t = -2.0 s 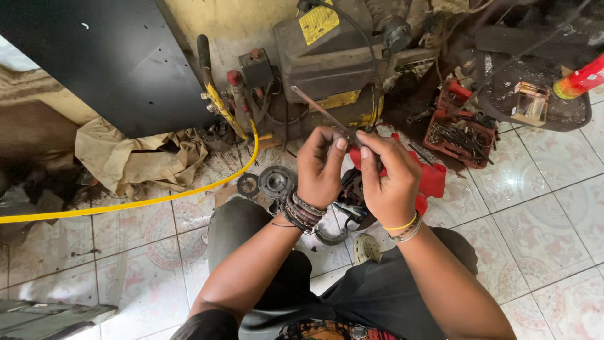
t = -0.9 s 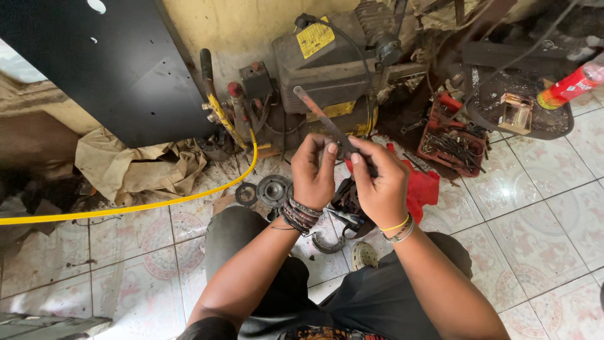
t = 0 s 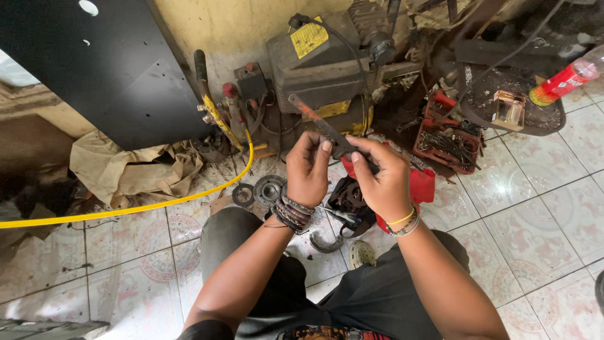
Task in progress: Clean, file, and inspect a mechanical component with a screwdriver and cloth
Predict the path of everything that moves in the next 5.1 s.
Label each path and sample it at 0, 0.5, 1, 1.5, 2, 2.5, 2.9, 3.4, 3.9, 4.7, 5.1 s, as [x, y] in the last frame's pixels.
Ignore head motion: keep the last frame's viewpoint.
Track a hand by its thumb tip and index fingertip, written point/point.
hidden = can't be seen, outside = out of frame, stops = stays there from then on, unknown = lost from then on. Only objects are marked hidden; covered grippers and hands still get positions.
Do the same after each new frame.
small metal ring component: [332, 145] [335, 150] [336, 146] [334, 145] [335, 148] [335, 149] [335, 148] [335, 150] [338, 151] [342, 152] [343, 153]
left hand: [322, 140]/[328, 147] [327, 144]/[331, 151] [330, 145]/[332, 151] [327, 142]/[332, 142] [326, 142]/[330, 146] [325, 141]/[330, 144] [322, 140]/[329, 145] [322, 141]/[329, 148] [327, 144]/[333, 151] [334, 147]/[339, 151] [334, 148]/[338, 151]

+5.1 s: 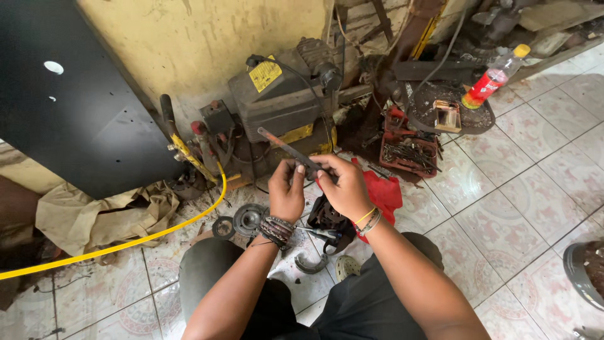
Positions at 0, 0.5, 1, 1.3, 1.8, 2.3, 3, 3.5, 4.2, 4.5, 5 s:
rusty hacksaw blade: [293, 151] [301, 172] [346, 192] [389, 197] [420, 206] [377, 174] [246, 136] [260, 150] [262, 150] [266, 148] [278, 142]
small metal ring component: [308, 170] [303, 187] [335, 196] [367, 198] [389, 212] [352, 178] [241, 170] [280, 167] [286, 164] stops
left hand: [298, 167]/[303, 169] [305, 188]/[308, 193] [336, 197]/[338, 201] [369, 199]/[370, 202] [393, 212]/[394, 214] [353, 178]/[356, 183] [236, 169]/[242, 165] [274, 167]/[279, 165] [282, 162]/[289, 166] stops
right hand: [318, 173]/[308, 160] [323, 187]/[319, 180] [360, 200]/[357, 196] [403, 209]/[399, 211] [432, 221]/[426, 224] [384, 187]/[379, 183] [261, 158]/[254, 155] [289, 160]/[281, 154] [295, 158]/[289, 155] [294, 159]/[289, 155] [291, 164]/[289, 159]

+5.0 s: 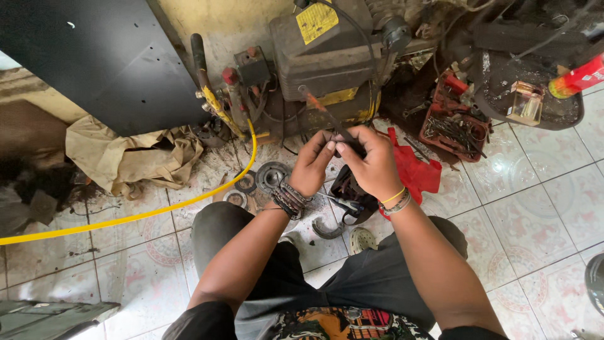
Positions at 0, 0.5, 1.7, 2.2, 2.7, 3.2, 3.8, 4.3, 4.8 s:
rusty hacksaw blade: [328, 115] [330, 115] [316, 125] stops
right hand: [339, 144]/[338, 138] [358, 137]/[352, 131] [347, 141]/[340, 136] [350, 142]/[342, 137] stops

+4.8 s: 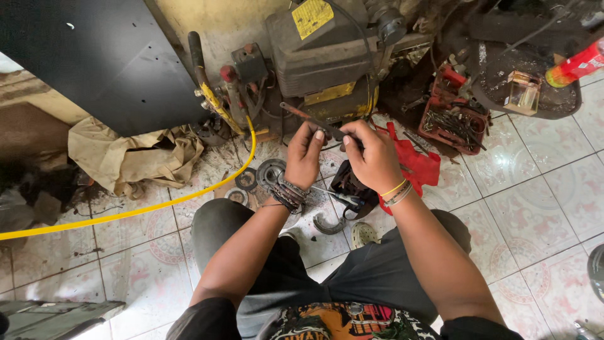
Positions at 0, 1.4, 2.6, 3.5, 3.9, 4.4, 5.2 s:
left hand: [320, 131]/[328, 138] [326, 135]/[330, 141] [326, 135]/[327, 137] [315, 129]/[318, 131] [327, 135]/[329, 133] stops

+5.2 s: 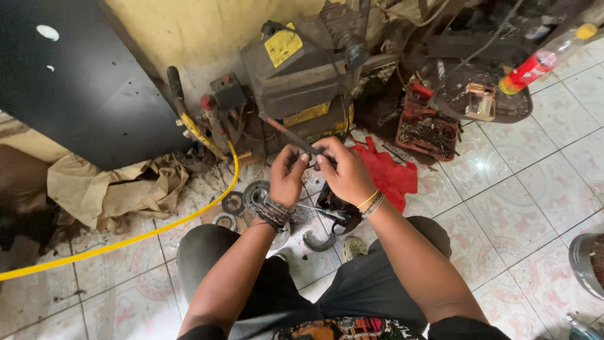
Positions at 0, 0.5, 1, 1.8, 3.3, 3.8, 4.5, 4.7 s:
small metal ring component: [310, 159] [306, 156] [307, 159] [306, 158] [308, 158] [302, 159] [297, 156] [296, 155]
left hand: [305, 156]/[307, 160] [303, 155]/[305, 159] [304, 155]/[305, 157] [302, 152]/[308, 156] [303, 155]/[309, 161] [298, 153]/[305, 159] [294, 152]/[301, 157] [292, 151]/[300, 156]

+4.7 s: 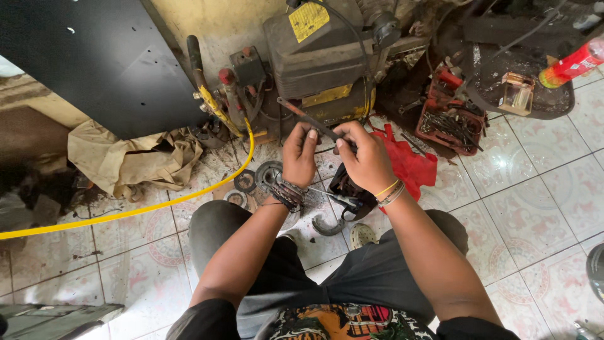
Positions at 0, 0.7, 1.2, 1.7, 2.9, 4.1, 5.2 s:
rusty hacksaw blade: [314, 123] [313, 120] [316, 117] [313, 118] [311, 122] [362, 111] [384, 90]
small metal ring component: [315, 135] [327, 141] [324, 140] [326, 140] [331, 144] [349, 131] [352, 128]
left hand: [312, 130]/[320, 136] [323, 137]/[329, 144] [318, 134]/[326, 141] [321, 136]/[327, 143] [328, 140]/[332, 147] [351, 133]/[352, 129] [352, 133]/[348, 125]
right hand: [340, 141]/[335, 134] [339, 140]/[333, 131] [341, 140]/[335, 132] [338, 141]/[332, 132] [339, 141]/[331, 132] [349, 132]/[348, 123] [360, 127]/[356, 121]

